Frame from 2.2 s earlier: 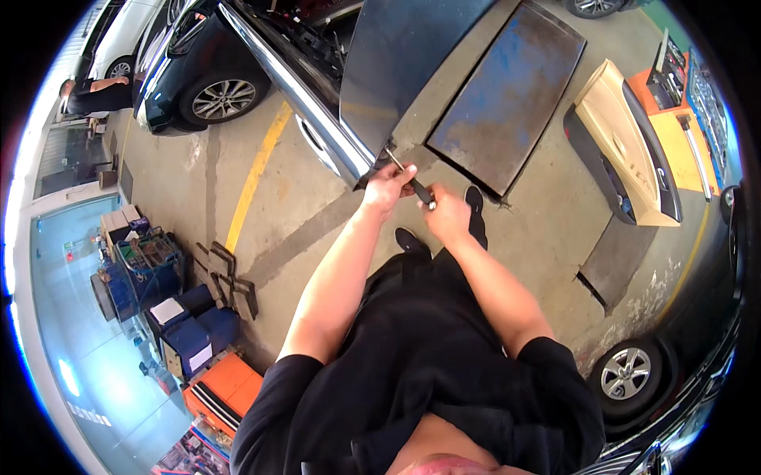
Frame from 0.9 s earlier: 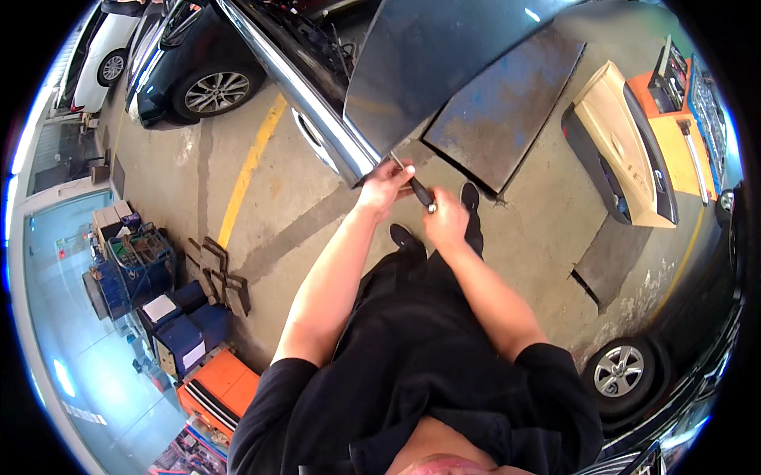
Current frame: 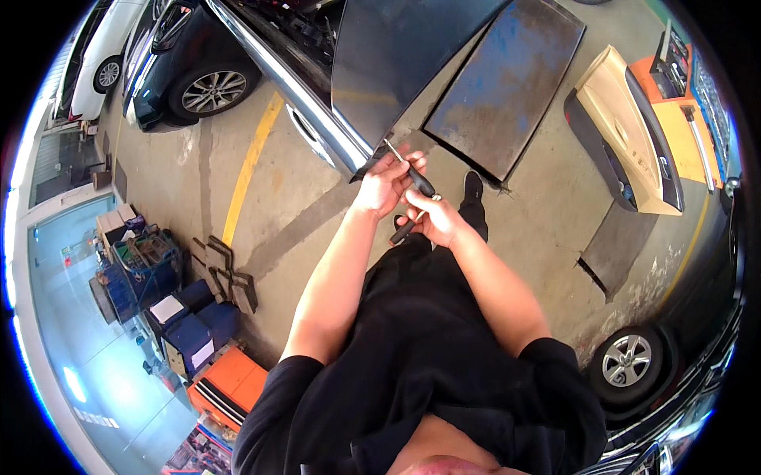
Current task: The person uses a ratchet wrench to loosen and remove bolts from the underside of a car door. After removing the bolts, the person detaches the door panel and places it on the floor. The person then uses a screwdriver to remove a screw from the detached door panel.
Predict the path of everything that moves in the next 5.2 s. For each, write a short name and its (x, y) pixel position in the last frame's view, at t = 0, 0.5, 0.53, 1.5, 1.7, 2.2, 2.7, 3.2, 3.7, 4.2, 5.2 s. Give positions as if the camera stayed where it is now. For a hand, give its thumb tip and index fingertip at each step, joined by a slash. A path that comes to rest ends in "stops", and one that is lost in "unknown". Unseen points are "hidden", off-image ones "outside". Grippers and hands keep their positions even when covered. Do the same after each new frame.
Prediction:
ratchet wrench with black-handled extension: (422, 184) (427, 179) (427, 179) (456, 189) (458, 189) (461, 188) (433, 179) (422, 175) (421, 175) (413, 175) (413, 171)
left hand: (404, 160)/(406, 146) (378, 135)/(389, 133) (379, 136)/(389, 133) (376, 138)/(386, 133) (377, 136)/(385, 133) (383, 136)/(385, 137) (387, 177)/(386, 178) (370, 200)/(378, 194) (386, 215)/(389, 211) (419, 229)/(405, 213) (412, 162)/(412, 169)
right hand: (411, 193)/(411, 201) (422, 181)/(427, 176) (421, 182)/(428, 175) (449, 196)/(453, 180) (452, 196)/(455, 179) (457, 196)/(461, 180) (431, 182)/(432, 172) (415, 177)/(419, 169) (413, 177)/(418, 168) (424, 174)/(407, 174) (421, 173)/(433, 153)

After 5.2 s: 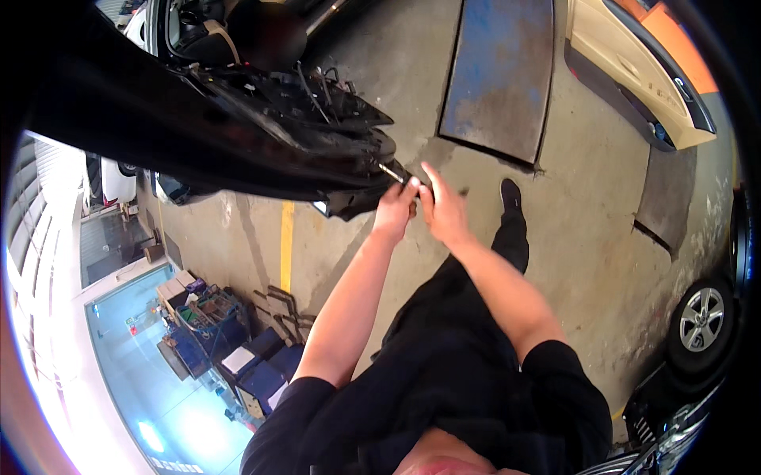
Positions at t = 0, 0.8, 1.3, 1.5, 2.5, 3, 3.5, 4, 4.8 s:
ratchet wrench with black-handled extension: (414, 186) (425, 192) (428, 190) (425, 195) (427, 193) (424, 198) (426, 195) (426, 194) (454, 197)
left hand: (413, 177)/(416, 184) (397, 168)/(409, 173) (394, 168)/(405, 174) (393, 168)/(403, 172) (382, 164)/(394, 163) (379, 165)/(388, 162) stops
right hand: (420, 188)/(426, 163) (466, 207)/(457, 208) (455, 226)/(449, 230) (468, 207)/(464, 204) (469, 215)/(468, 213) (419, 206)/(423, 190) (424, 196)/(427, 195) (431, 191)/(430, 187) (451, 206)/(451, 188)

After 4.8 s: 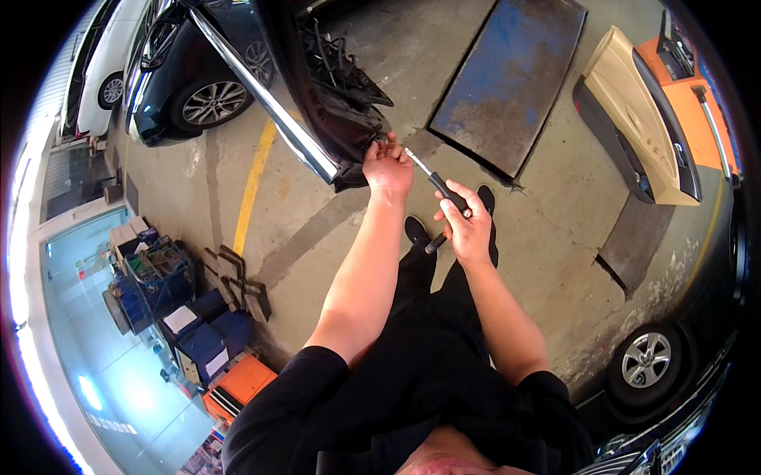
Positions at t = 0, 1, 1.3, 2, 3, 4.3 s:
ratchet wrench with black-handled extension: (449, 195) (423, 190) (415, 188) (400, 192) stops
left hand: (375, 142)/(383, 139) (382, 193)/(385, 188) (377, 163)/(386, 161) (378, 168)/(383, 167) (376, 163)/(385, 167) (411, 230)/(402, 215)
right hand: (445, 202)/(448, 184) (414, 192)/(418, 182) (406, 190)/(411, 181) (404, 196)/(398, 189) (396, 195)/(402, 182) (398, 196)/(405, 178)

